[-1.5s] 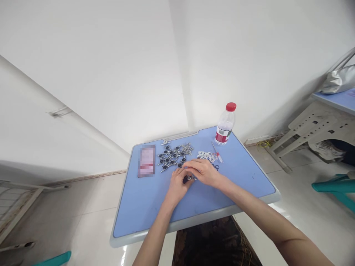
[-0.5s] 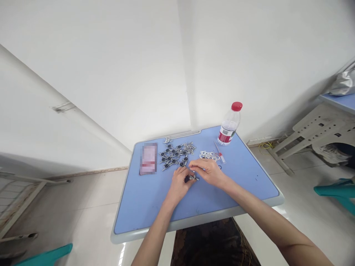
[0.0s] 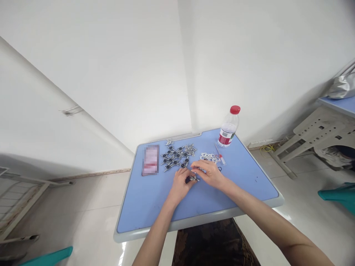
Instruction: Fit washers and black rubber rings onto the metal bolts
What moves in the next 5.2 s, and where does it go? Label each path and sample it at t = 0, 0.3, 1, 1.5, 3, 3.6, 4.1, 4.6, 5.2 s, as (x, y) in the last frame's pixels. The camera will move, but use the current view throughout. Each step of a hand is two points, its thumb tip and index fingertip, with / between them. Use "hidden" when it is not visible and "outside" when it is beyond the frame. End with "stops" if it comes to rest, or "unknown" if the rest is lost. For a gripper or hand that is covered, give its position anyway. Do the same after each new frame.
right hand: (194, 169)/(190, 169) (196, 170)/(189, 165) (194, 170)/(189, 169) (195, 170)/(190, 168) (190, 176)/(181, 177) (191, 173)/(184, 170) (191, 173)/(185, 172) (193, 171)/(185, 165) (190, 172)/(187, 172)

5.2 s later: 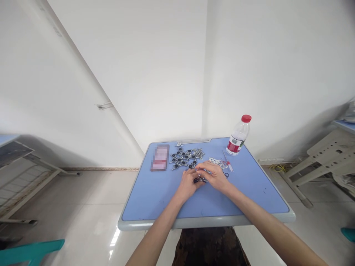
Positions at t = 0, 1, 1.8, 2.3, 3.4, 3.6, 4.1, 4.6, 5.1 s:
metal bolt assembly with black cap: (199, 179) (201, 180) (201, 179) (201, 179) (201, 179) (201, 179) (200, 180) (200, 179) (189, 142)
thin metal hex key: hidden (208, 166) (206, 172) (204, 172) (205, 172) (204, 173) (204, 173) (206, 169) (208, 164)
left hand: (203, 181)/(204, 180) (204, 182)/(206, 179) (202, 182)/(202, 180) (202, 182)/(202, 180) (202, 182)/(202, 180) (203, 182)/(203, 180) (203, 182)/(203, 181) (202, 181)/(201, 180) (187, 145)/(188, 144)
right hand: (199, 170)/(195, 170) (210, 162)/(207, 160) (206, 167)/(202, 166) (206, 169)/(201, 168) (206, 167)/(201, 165) (205, 169)/(199, 167) (204, 168)/(200, 169) (208, 165)/(206, 162) (212, 158)/(209, 156)

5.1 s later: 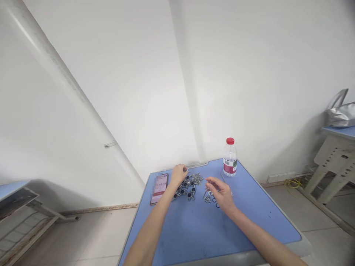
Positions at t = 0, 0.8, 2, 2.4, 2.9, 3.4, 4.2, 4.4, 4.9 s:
metal bolt with black round head: hidden (179, 188) (200, 218) (200, 218) (204, 220) (201, 215) stops
thin metal hex key: (205, 191) (205, 194) (209, 186) (208, 184) (210, 182) hidden hidden hidden hidden
left hand: (186, 172)/(187, 170) (178, 187)/(180, 184) (201, 228)/(200, 211) (194, 228)/(199, 213) (202, 229)/(206, 214) (206, 221)/(206, 212) (195, 205)/(197, 207) stops
right hand: (208, 184)/(205, 182) (207, 185)/(205, 183) (211, 181)/(209, 178) (211, 181)/(209, 178) (213, 179)/(211, 176) unknown

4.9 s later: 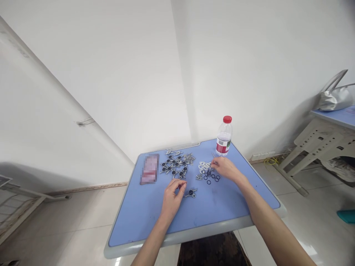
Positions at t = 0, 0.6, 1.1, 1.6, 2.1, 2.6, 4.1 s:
silver metal eye bolt: hidden hidden hidden (199, 167) (190, 171) (192, 193) (193, 191)
left hand: (185, 184)/(187, 185) (180, 172)/(183, 167) (190, 161)/(194, 165) (199, 166)/(196, 170) (193, 172)/(191, 177) (191, 200)/(191, 190) (187, 195)/(192, 189)
right hand: (214, 165)/(212, 167) (212, 167)/(212, 170) (211, 168)/(210, 169) (201, 170)/(198, 165) (201, 173)/(196, 174) (197, 190)/(198, 195) (205, 172)/(204, 175)

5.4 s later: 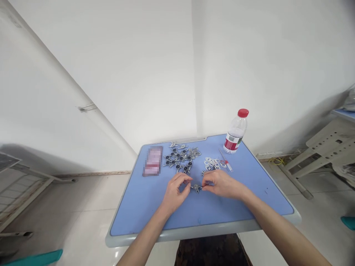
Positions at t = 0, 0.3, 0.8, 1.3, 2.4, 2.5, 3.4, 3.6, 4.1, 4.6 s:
black rubber ring: hidden hidden hidden hidden hidden hidden hidden (217, 166) (200, 175) (197, 181)
left hand: (189, 183)/(193, 183) (194, 189)/(196, 190) (190, 192)/(198, 191) (185, 182)/(190, 179) (190, 185)/(197, 182) (190, 186)/(197, 183) (188, 189)/(196, 182) (188, 189)/(195, 181) (193, 183)/(195, 180) (193, 184)/(193, 190)
right hand: (204, 187)/(203, 190) (200, 188)/(200, 191) (199, 186)/(201, 190) (203, 189)/(203, 192) (200, 178)/(199, 182) (202, 174)/(200, 179) (219, 167)/(218, 166) (219, 168)/(219, 168) (201, 175)/(205, 175) (198, 179)/(200, 181)

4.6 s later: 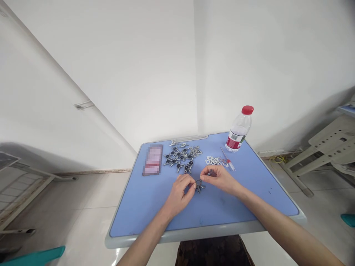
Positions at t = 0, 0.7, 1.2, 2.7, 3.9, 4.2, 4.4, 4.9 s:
black rubber ring: (199, 181) (199, 187) (198, 185) (200, 190) stops
left hand: (194, 184)/(195, 190) (190, 184)/(197, 182) (194, 192)/(199, 184) (197, 193)/(200, 191) stops
right hand: (200, 179)/(202, 181) (204, 189)/(203, 193) (202, 183)/(202, 187) (208, 190)/(206, 195) (207, 192)/(206, 195) (204, 190)/(204, 194) (205, 191)/(204, 194) (210, 179)/(209, 183)

